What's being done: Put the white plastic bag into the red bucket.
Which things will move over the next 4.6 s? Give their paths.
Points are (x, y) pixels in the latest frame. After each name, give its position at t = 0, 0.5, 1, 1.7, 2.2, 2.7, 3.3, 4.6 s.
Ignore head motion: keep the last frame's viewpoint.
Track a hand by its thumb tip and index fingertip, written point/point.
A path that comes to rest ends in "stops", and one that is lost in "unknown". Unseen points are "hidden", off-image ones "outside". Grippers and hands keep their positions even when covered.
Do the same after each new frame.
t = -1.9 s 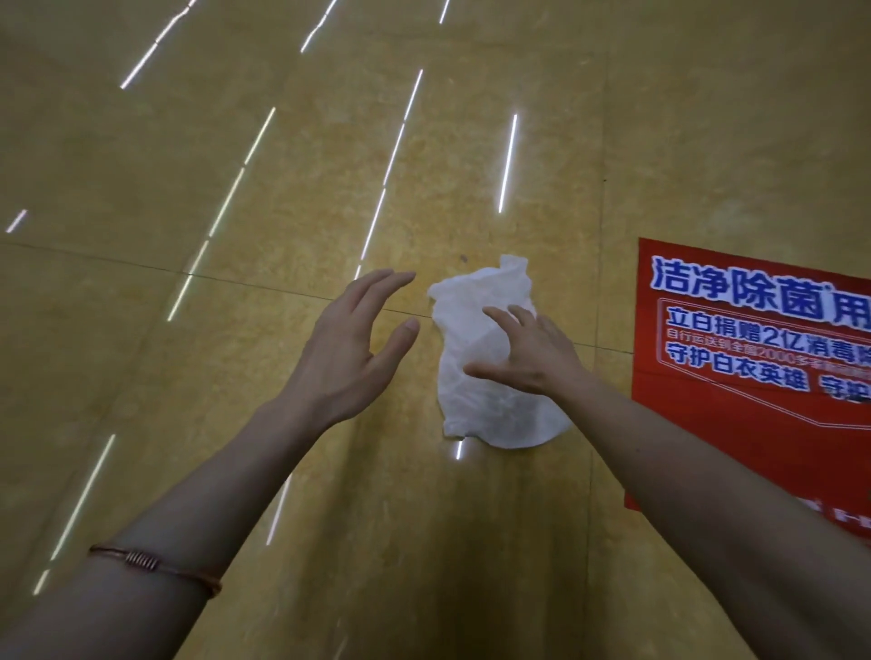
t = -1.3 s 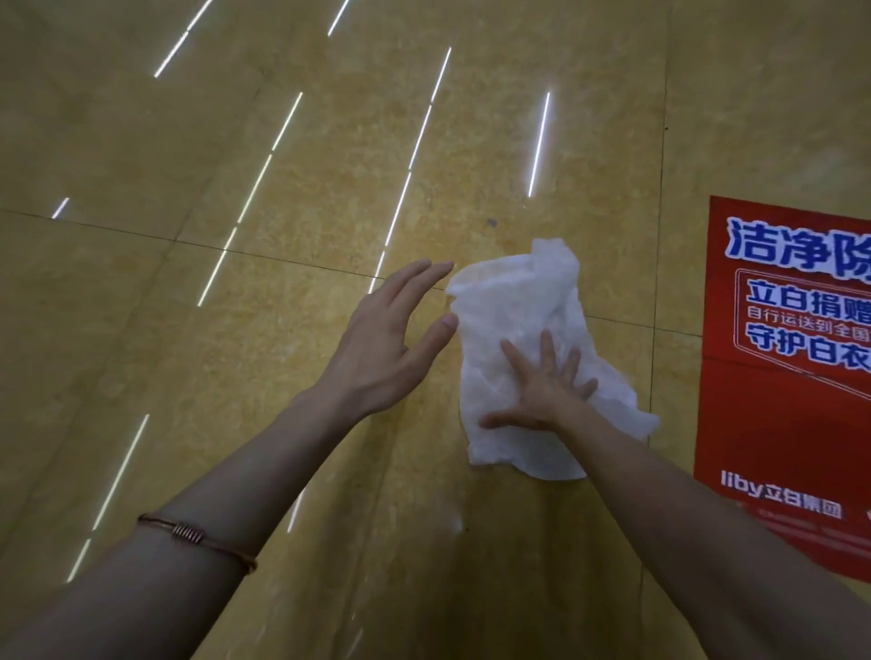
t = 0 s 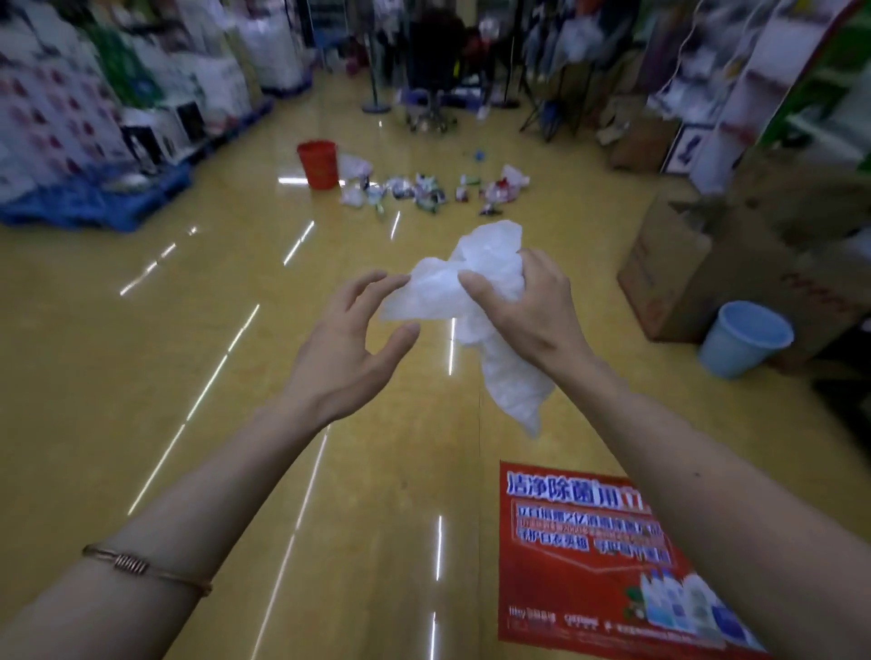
white plastic bag: (483, 302) (546, 129) (463, 59) (429, 42) (412, 14) (373, 4) (356, 2) (292, 1)
left hand: (412, 323)/(409, 272) (430, 134)/(416, 49) (369, 67)/(361, 20) (377, 36)/(375, 19) (378, 11)/outside (342, 9)/(339, 1) (330, 5)/outside (277, 4)/outside
right hand: (467, 273)/(508, 292) (547, 102)/(530, 70) (495, 68)/(484, 61) (438, 51)/(436, 34) (414, 21)/(417, 12) (378, 11)/(378, 1) (360, 7)/outside (293, 5)/outside

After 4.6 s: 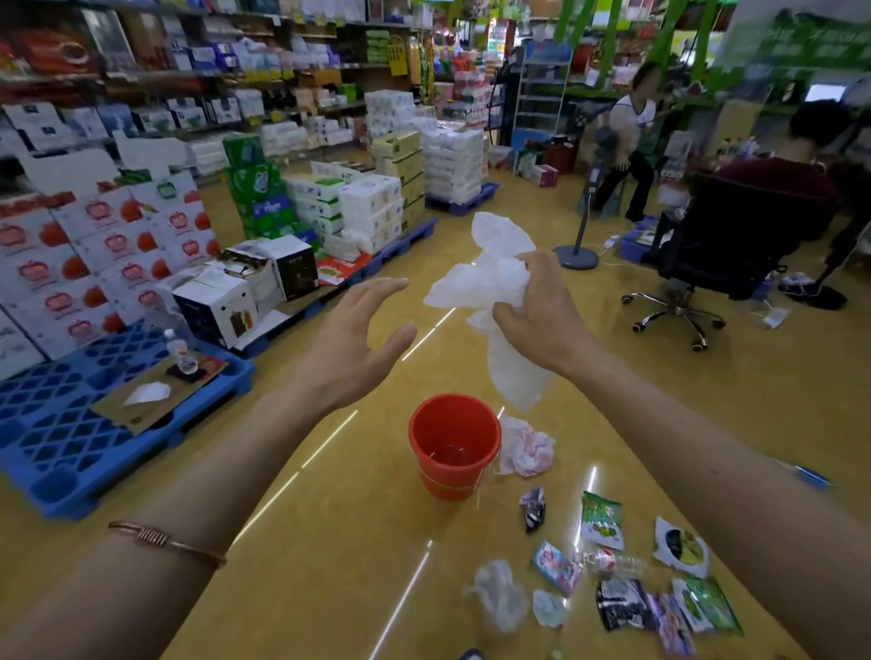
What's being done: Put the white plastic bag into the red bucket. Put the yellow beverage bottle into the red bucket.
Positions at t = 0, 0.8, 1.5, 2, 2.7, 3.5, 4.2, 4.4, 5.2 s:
white plastic bag: (498, 293) (478, 233) (479, 344) (462, 406) (452, 450) stops
left hand: (416, 321)/(412, 273) (432, 225)/(432, 201) (430, 316)/(430, 298) (428, 380)/(429, 365) (442, 393)/(444, 379) (503, 291)/(510, 274) (580, 376)/(601, 354) (600, 415)/(621, 402) (567, 555)/(584, 539)
right hand: (499, 299)/(511, 261) (475, 223)/(485, 207) (470, 333)/(485, 320) (457, 402)/(471, 388) (457, 411)/(474, 397) (524, 296)/(547, 284) (632, 385)/(678, 382) (653, 440)/(701, 441) (582, 581)/(616, 580)

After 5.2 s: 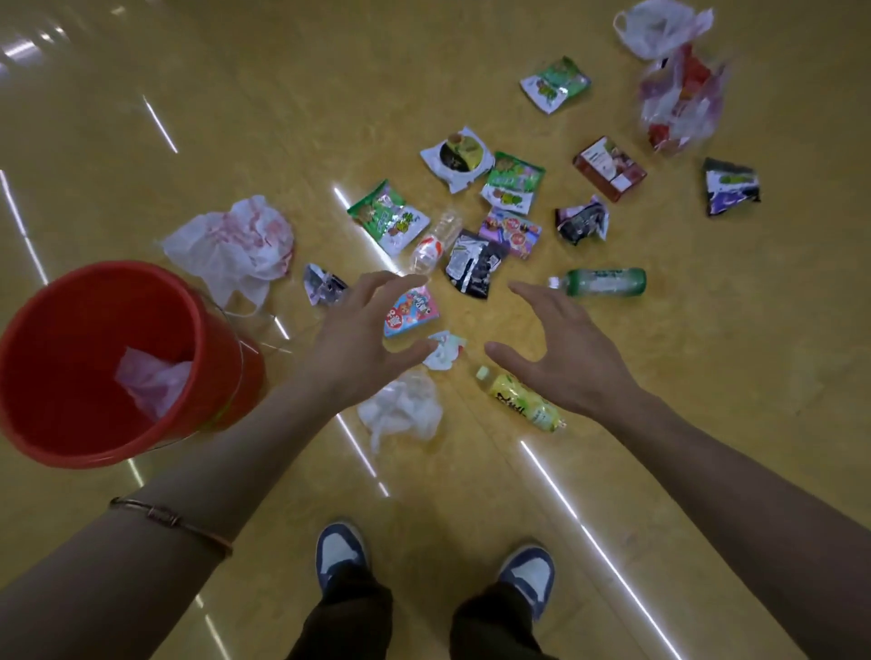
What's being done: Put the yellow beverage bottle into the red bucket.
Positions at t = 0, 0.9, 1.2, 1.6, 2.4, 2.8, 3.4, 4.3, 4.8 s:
translucent crumpled plastic bag: (401, 408) (401, 408) (401, 408) (415, 407) (404, 351) (342, 291) hidden hidden outside
yellow beverage bottle: (521, 399) (521, 399) (521, 399) (521, 399) (504, 347) (492, 259) hidden outside outside
left hand: (436, 340)/(422, 279) (415, 436)/(428, 373) (421, 429)/(434, 383) (407, 407)/(422, 378) (395, 369)/(397, 326) (329, 313)/(319, 247) unknown
right hand: (486, 340)/(510, 273) (469, 383)/(482, 341) (465, 386)/(476, 344) (478, 396)/(492, 346) (488, 382)/(510, 339) (472, 306)/(510, 219) unknown

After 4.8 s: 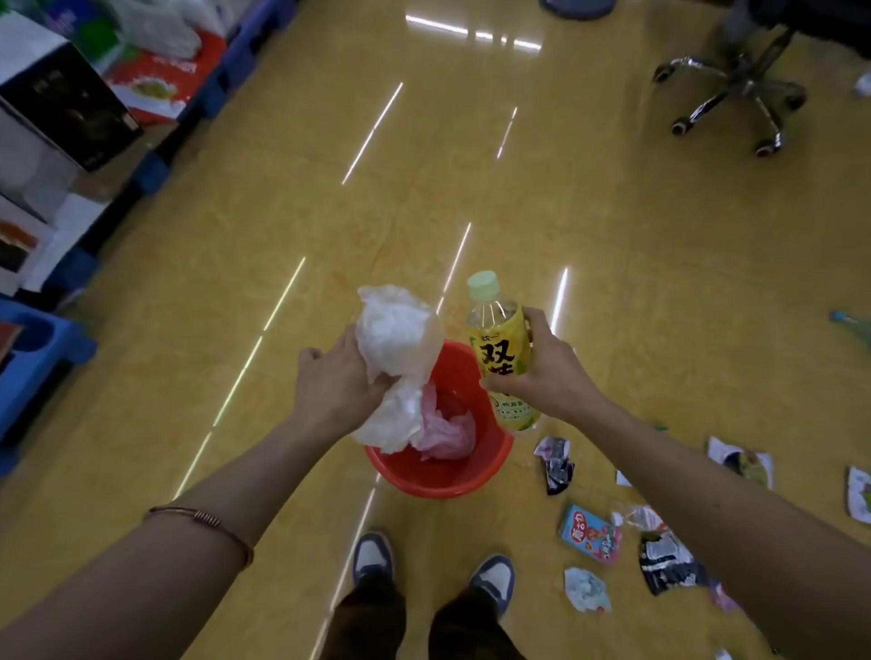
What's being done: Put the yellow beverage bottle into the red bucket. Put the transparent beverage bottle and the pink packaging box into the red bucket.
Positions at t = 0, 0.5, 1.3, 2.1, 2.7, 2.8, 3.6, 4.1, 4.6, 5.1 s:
translucent crumpled plastic bag: (396, 354) (428, 396) stops
yellow beverage bottle: (501, 351) (477, 390) (462, 415) stops
left hand: (400, 362)/(381, 326) (431, 400)/(415, 369) (450, 406)/(445, 371) (674, 417)/(682, 375) outside outside (736, 550)/(762, 493) (610, 543)/(633, 501) (589, 562)/(624, 515) (599, 540)/(624, 509)
right hand: (478, 382)/(507, 311) (467, 403)/(482, 366) (466, 408)/(480, 370) (727, 425)/(753, 393) outside outside (784, 570)/(814, 528) (665, 535)/(683, 496) (640, 529)/(652, 486) (657, 522)/(658, 494)

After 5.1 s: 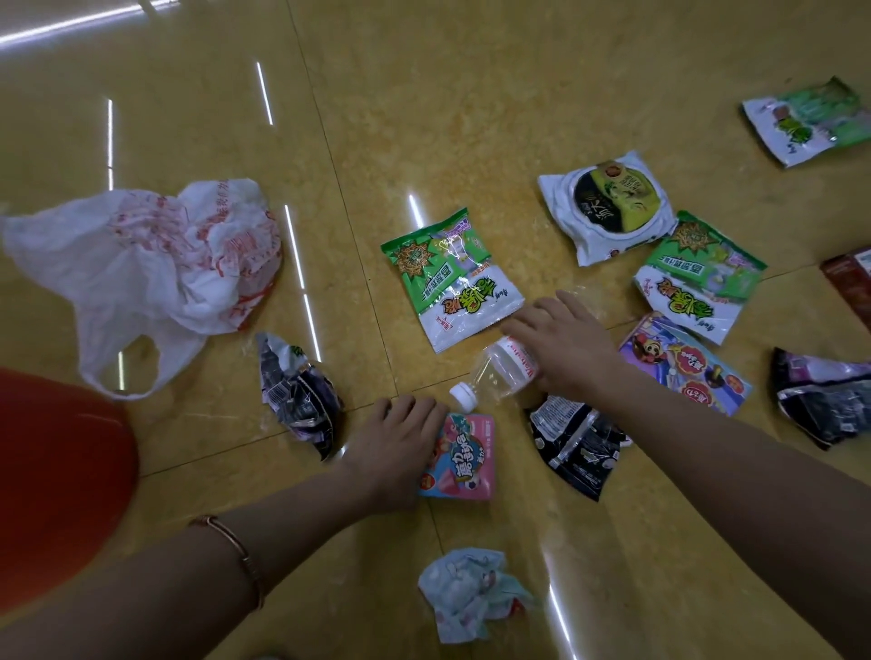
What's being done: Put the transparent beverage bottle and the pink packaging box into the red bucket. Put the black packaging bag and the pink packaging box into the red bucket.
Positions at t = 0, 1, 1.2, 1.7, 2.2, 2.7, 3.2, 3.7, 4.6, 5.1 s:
transparent beverage bottle: (514, 362) hidden hidden hidden hidden outside outside outside hidden hidden
pink and blue packaging box: (449, 457) hidden hidden hidden hidden outside outside stops

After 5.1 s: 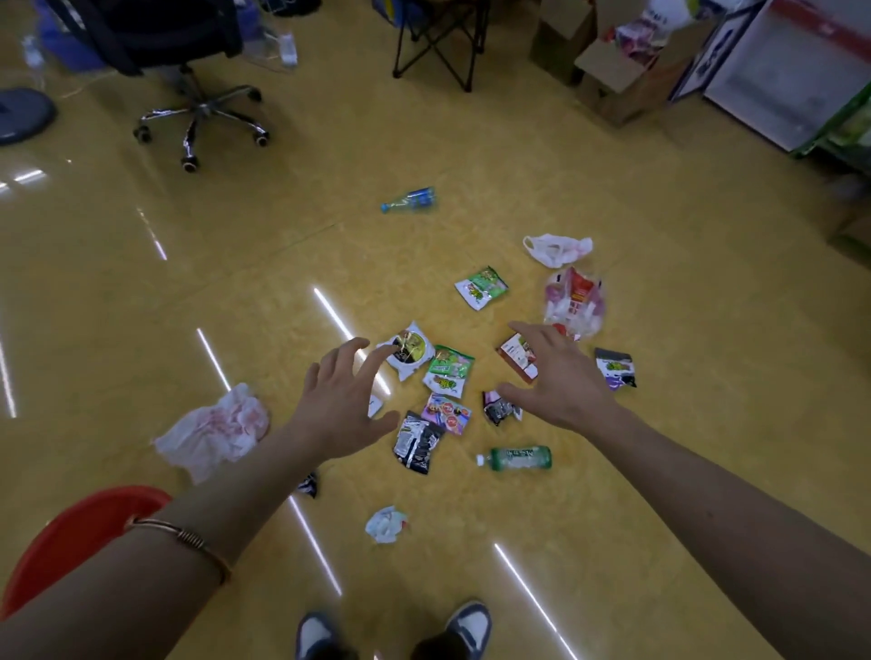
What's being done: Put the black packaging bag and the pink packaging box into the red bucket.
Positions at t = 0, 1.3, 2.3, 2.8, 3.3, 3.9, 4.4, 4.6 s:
black packaging bag: (418, 442) (418, 442) (418, 442) (419, 440) (407, 415) (379, 360) (225, 422) (79, 586)
pink and purple packaging box: (446, 414) (446, 414) (446, 414) (438, 409) (435, 390) (428, 305) (301, 294) (182, 383)
left hand: (404, 411)/(391, 342) (435, 405)/(422, 364) (436, 447)/(419, 407) (426, 442)/(417, 415) (405, 414)/(407, 391) (377, 362)/(362, 327) (206, 448)/(189, 372) (52, 622)/(19, 522)
right hand: (495, 381)/(509, 316) (452, 397)/(447, 362) (444, 433)/(428, 395) (439, 427)/(428, 394) (436, 407)/(426, 375) (431, 332)/(414, 280) (323, 336)/(258, 256) (212, 433)/(110, 344)

